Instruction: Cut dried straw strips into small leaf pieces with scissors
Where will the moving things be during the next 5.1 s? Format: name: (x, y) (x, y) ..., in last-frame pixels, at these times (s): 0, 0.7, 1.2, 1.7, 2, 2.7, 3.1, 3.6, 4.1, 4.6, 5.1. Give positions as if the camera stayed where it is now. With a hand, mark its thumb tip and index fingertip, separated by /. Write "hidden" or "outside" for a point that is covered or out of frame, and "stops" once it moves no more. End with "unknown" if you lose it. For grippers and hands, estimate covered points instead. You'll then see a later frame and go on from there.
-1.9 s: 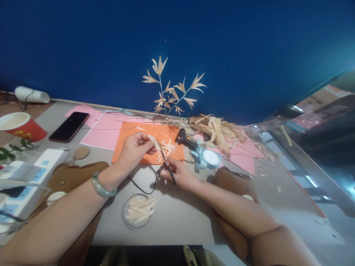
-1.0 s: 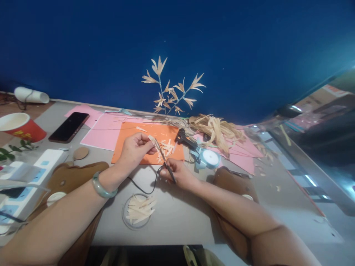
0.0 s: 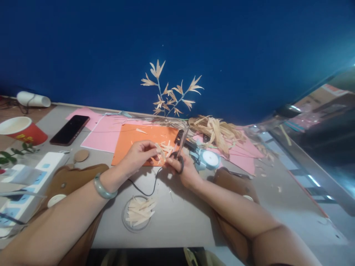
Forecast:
black-handled scissors: (179, 153) (183, 153) (171, 159) (165, 163) (165, 163) (166, 163) (167, 161) (164, 164) stops
pale straw strip: (161, 153) (165, 155) (162, 153) (159, 151) (159, 151) (159, 151) (157, 150) (153, 144) (152, 143) stops
left hand: (163, 150)/(159, 152) (166, 154)/(164, 159) (164, 151)/(161, 154) (162, 150)/(158, 153) (162, 150)/(158, 153) (161, 150)/(158, 153) (159, 146)/(155, 148) (153, 140)/(150, 142) stops
right hand: (167, 158)/(171, 160) (168, 161)/(173, 158) (161, 171)/(170, 165) (160, 175)/(168, 171) (160, 174)/(169, 172) (160, 173)/(170, 172) (162, 169)/(168, 171) (159, 175)/(166, 174) (158, 176)/(167, 174) (157, 174)/(168, 174) (158, 173)/(168, 175)

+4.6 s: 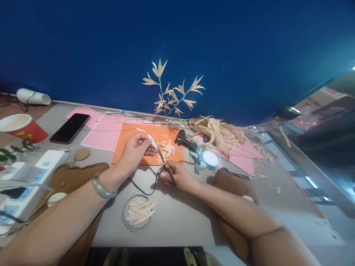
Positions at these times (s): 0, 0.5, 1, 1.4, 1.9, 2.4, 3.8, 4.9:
black-handled scissors: (165, 163) (165, 164) (179, 152) (181, 152) (181, 152) (179, 153) (166, 162) (167, 162)
pale straw strip: (153, 143) (152, 141) (153, 192) hidden hidden hidden hidden hidden
left hand: (154, 139)/(149, 141) (155, 139)/(149, 141) (150, 193)/(150, 196) (152, 165)/(153, 169) (150, 153)/(154, 157) (163, 152)/(160, 141) (163, 151)/(159, 153) (159, 143)/(151, 143)
right hand: (158, 174)/(168, 173) (159, 172)/(168, 174) (172, 155)/(175, 164) (174, 153)/(176, 163) (174, 154)/(175, 163) (170, 155)/(174, 164) (160, 171)/(168, 171) (161, 170)/(167, 171)

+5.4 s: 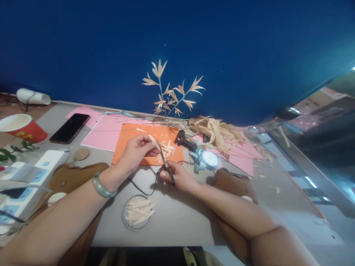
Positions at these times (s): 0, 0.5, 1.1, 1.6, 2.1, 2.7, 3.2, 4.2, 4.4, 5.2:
black-handled scissors: (165, 163) (165, 163) (172, 157) (182, 155) (183, 155) (165, 164) stops
pale straw strip: (154, 142) (153, 141) (160, 146) (161, 157) (164, 157) (159, 156) (158, 156) (153, 145) (153, 144) (153, 142)
left hand: (159, 143)/(152, 144) (158, 143)/(152, 144) (159, 147)/(155, 146) (165, 162)/(163, 161) (166, 155)/(163, 157) (160, 153)/(158, 156) (160, 154)/(157, 157) (154, 140)/(150, 143) stops
right hand: (159, 172)/(167, 173) (158, 171)/(168, 173) (164, 162)/(170, 166) (165, 165)/(172, 161) (167, 162)/(174, 160) (159, 175)/(168, 172) (158, 174)/(169, 173) (161, 173)/(166, 173) (160, 176)/(166, 174) (159, 175)/(168, 175)

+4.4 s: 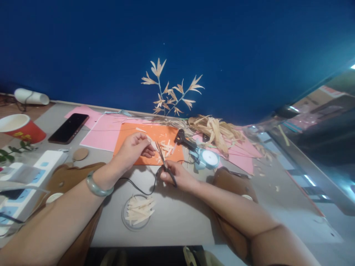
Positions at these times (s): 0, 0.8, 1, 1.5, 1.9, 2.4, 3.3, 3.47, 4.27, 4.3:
black-handled scissors: (164, 163) (164, 163) (164, 163) (173, 155) (175, 152) stops
pale straw strip: (153, 143) (152, 142) (152, 141) (155, 161) hidden hidden hidden hidden hidden hidden
left hand: (153, 139)/(150, 142) (154, 139)/(149, 142) (154, 139)/(149, 142) (157, 164)/(155, 164) (145, 192)/(142, 200) (156, 181)/(158, 181) (154, 206)/(154, 205) (154, 203)/(151, 205) (152, 214)/(152, 221) (154, 213)/(153, 221)
right hand: (160, 175)/(166, 173) (158, 175)/(168, 174) (159, 174)/(168, 174) (165, 160)/(172, 166) (168, 156)/(173, 165) (168, 154)/(173, 162) stops

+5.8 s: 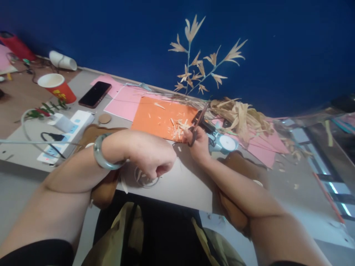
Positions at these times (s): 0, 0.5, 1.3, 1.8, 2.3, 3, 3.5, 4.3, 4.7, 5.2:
pile of cut straw leaves: (145, 177) (151, 170) stops
left hand: (152, 173)/(150, 177) (135, 189)/(131, 196) (133, 180)/(133, 185) (151, 194)/(166, 175) (146, 185)/(159, 174) (152, 175)/(162, 162) (148, 186)/(164, 166) (165, 161)/(170, 152) (166, 154)/(170, 153) (166, 152)/(169, 151)

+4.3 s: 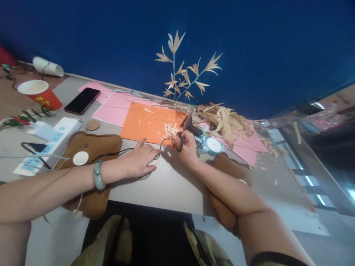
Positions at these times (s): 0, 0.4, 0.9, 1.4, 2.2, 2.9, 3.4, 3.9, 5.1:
black-handled scissors: (182, 133) (183, 133) (183, 133) (184, 133) (189, 129) (193, 128) (192, 128) (191, 130) (201, 129)
pale straw strip: (149, 111) (149, 111) (149, 111) (149, 111) (155, 108) (171, 119) (171, 136) (172, 137) (178, 132)
pile of cut straw leaves: (139, 175) (139, 175) (139, 175) (140, 170) (139, 166) stops
left hand: (155, 165)/(160, 156) (156, 158)/(160, 157) (155, 156)/(158, 155) (138, 161)/(142, 170) (151, 115)/(154, 113) (169, 120)/(168, 121) (171, 141)/(170, 132) (172, 140)/(170, 138) (179, 135)/(171, 136)
right hand: (172, 134)/(178, 140) (173, 135)/(178, 140) (174, 134)/(178, 140) (173, 134)/(178, 139) (179, 131)/(181, 137) (178, 131)/(184, 135) (173, 135)/(181, 133) (172, 135)/(181, 133) (183, 130)/(190, 130)

